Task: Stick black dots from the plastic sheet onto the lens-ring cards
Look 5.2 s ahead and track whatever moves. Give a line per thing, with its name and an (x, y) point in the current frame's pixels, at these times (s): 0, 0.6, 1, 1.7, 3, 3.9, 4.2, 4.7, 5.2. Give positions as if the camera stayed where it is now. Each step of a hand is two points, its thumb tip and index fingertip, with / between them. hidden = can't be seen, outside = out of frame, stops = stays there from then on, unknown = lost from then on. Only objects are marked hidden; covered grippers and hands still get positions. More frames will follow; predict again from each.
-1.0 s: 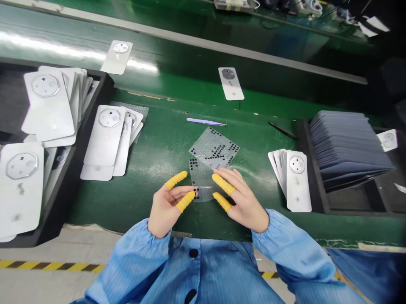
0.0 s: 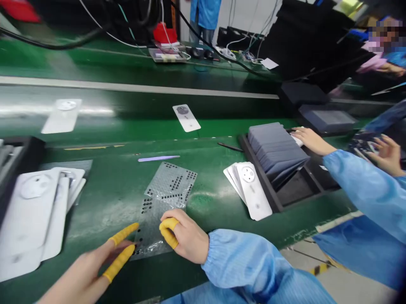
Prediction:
clear plastic sheet with black dots: (159, 226) (154, 222) (151, 220) (151, 220) (157, 218) (162, 211) stops
white lens-ring card: (187, 117) (193, 116) (174, 115) (168, 242) (71, 265) (146, 271) (147, 269) (146, 269) (142, 268)
left hand: (128, 253)/(133, 242) (197, 116)/(189, 111) (183, 112)/(179, 111) (176, 267)/(170, 217) (75, 258)/(1, 250) (151, 257)/(158, 244) (151, 254)/(161, 244) (151, 253)/(158, 243) (148, 257)/(154, 246)
right hand: (161, 234)/(158, 230) (167, 237)/(160, 227) (172, 223)/(164, 216) (180, 234)/(165, 231) (160, 244)/(149, 231) (153, 249)/(140, 248) (151, 248)/(144, 246) (156, 246)/(142, 245) (158, 234)/(151, 237)

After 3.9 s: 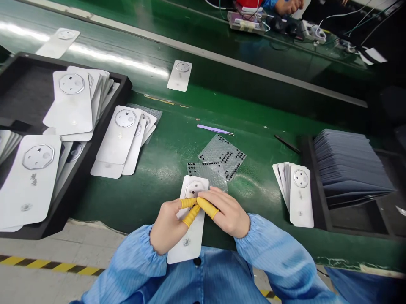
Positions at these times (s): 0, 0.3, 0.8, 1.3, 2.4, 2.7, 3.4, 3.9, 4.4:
clear plastic sheet with black dots: (208, 179) (210, 181) (209, 180) (211, 181) (215, 172) stops
white lens-ring card: (188, 220) (189, 218) (187, 217) (186, 215) (205, 209) (203, 215) (216, 221) (218, 213) (204, 207)
left hand: (198, 211)/(203, 203) (197, 209)/(204, 205) (197, 208)/(202, 203) (194, 209)/(199, 204) (201, 219)/(204, 185) (204, 220)/(208, 198) (227, 206)/(228, 199) (223, 200)/(226, 196) (216, 193)/(213, 187)
right hand: (208, 205)/(197, 199) (202, 203)/(197, 200) (208, 204)/(197, 198) (207, 196)/(202, 195) (213, 220)/(205, 202) (207, 221)/(202, 192) (228, 199)/(242, 177) (228, 197)/(242, 177) (219, 197)/(224, 177)

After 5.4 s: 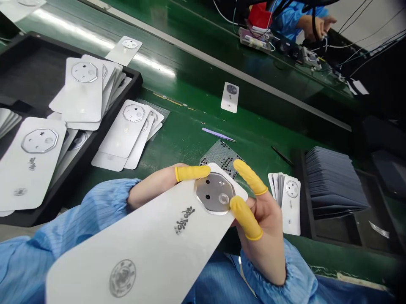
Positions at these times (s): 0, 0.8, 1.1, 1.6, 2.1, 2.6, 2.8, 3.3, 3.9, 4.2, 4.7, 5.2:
clear plastic sheet with black dots: (217, 175) (217, 175) (217, 175) (217, 175) (217, 175) (221, 191) (218, 194) (220, 192) (220, 195) (231, 186) stops
white lens-ring card: (162, 241) (208, 243) (294, 210) (292, 207) stops
white lens-ring card: (230, 97) (230, 97) (230, 97) (248, 102) (232, 93) (191, 186) (199, 191) (203, 195) (179, 192) (200, 208) (210, 204) (209, 202)
right hand: (231, 205)/(240, 165) (247, 211)/(250, 177) (308, 195)/(304, 182) (250, 213)/(250, 196) (221, 202)/(216, 196) (229, 205)/(229, 194) (224, 209)/(221, 199) (211, 208)/(203, 202) (210, 198)/(206, 193) (217, 202)/(217, 193) (211, 216)/(210, 200) (213, 216)/(211, 199)

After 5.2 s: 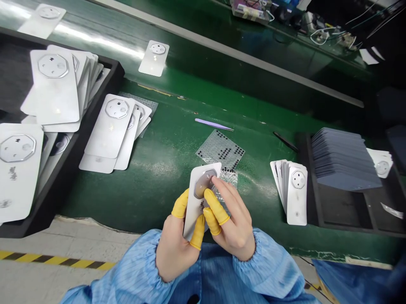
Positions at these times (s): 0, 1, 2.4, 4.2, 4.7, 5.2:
clear plastic sheet with black dots: (227, 180) (216, 187) hidden (218, 199) (218, 199) (215, 193)
white lens-ring card: (200, 201) (181, 192) (203, 200) (301, 197) stops
left hand: (203, 216)/(196, 187) (192, 190)/(190, 186) (203, 212)/(196, 177) (211, 139)/(203, 124) unknown
right hand: (209, 214)/(205, 195) (219, 196)/(215, 188) (210, 201)/(201, 190) (300, 184)/(319, 167) (296, 212)/(308, 197) (220, 204)/(216, 194)

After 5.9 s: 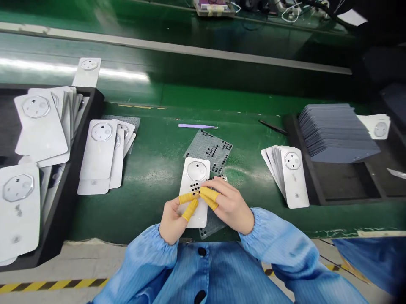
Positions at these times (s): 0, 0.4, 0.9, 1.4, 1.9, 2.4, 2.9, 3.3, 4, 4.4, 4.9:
clear plastic sheet with black dots: (213, 203) (211, 201) (217, 174) (217, 174) (217, 174) (217, 174) (217, 174) (217, 174) (210, 193) (209, 199) (206, 201)
white lens-ring card: (193, 193) (191, 188) (168, 198) (187, 202) (189, 198) (186, 195) (186, 204) (183, 209) (146, 208) (177, 218) (177, 215)
left hand: (202, 203)/(201, 196) (197, 203)/(199, 195) (172, 210)/(152, 183) (197, 218)/(186, 193) (201, 219)/(188, 191) (199, 212)/(185, 187) (201, 209)/(197, 194) (197, 200)/(195, 198) (164, 193)/(165, 182) (194, 200)/(199, 196) (188, 197)/(194, 193)
right hand: (209, 196)/(199, 193) (201, 196)/(194, 192) (208, 188)/(203, 185) (209, 198)/(200, 188) (204, 211)/(196, 194) (200, 210)/(194, 186) (208, 191)/(213, 167) (204, 201)/(207, 177) (207, 201)/(197, 192) (204, 203)/(194, 197) (200, 188)/(196, 186)

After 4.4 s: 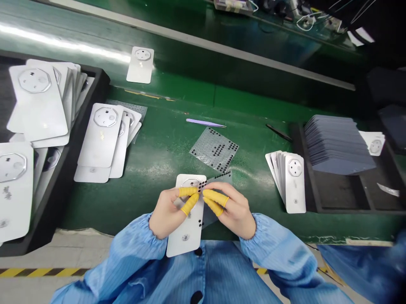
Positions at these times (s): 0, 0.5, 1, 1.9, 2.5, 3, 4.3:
clear plastic sheet with black dots: (216, 198) (211, 200) (178, 189) (184, 178) (184, 178) (184, 178) (189, 191)
white lens-ring card: (187, 215) (184, 212) (131, 190) (205, 201) (213, 204) (220, 214) (294, 184)
left hand: (199, 198)/(204, 194) (192, 194)/(198, 190) (136, 178)/(125, 157) (199, 219)/(207, 205) (209, 203)/(209, 182) (211, 201)/(209, 206) (180, 189)/(170, 178)
right hand: (210, 202)/(201, 195) (206, 186)/(202, 184) (204, 194)/(197, 190) (214, 216)/(203, 197) (216, 204)/(223, 174) (214, 202)/(221, 169) (208, 209)/(195, 203)

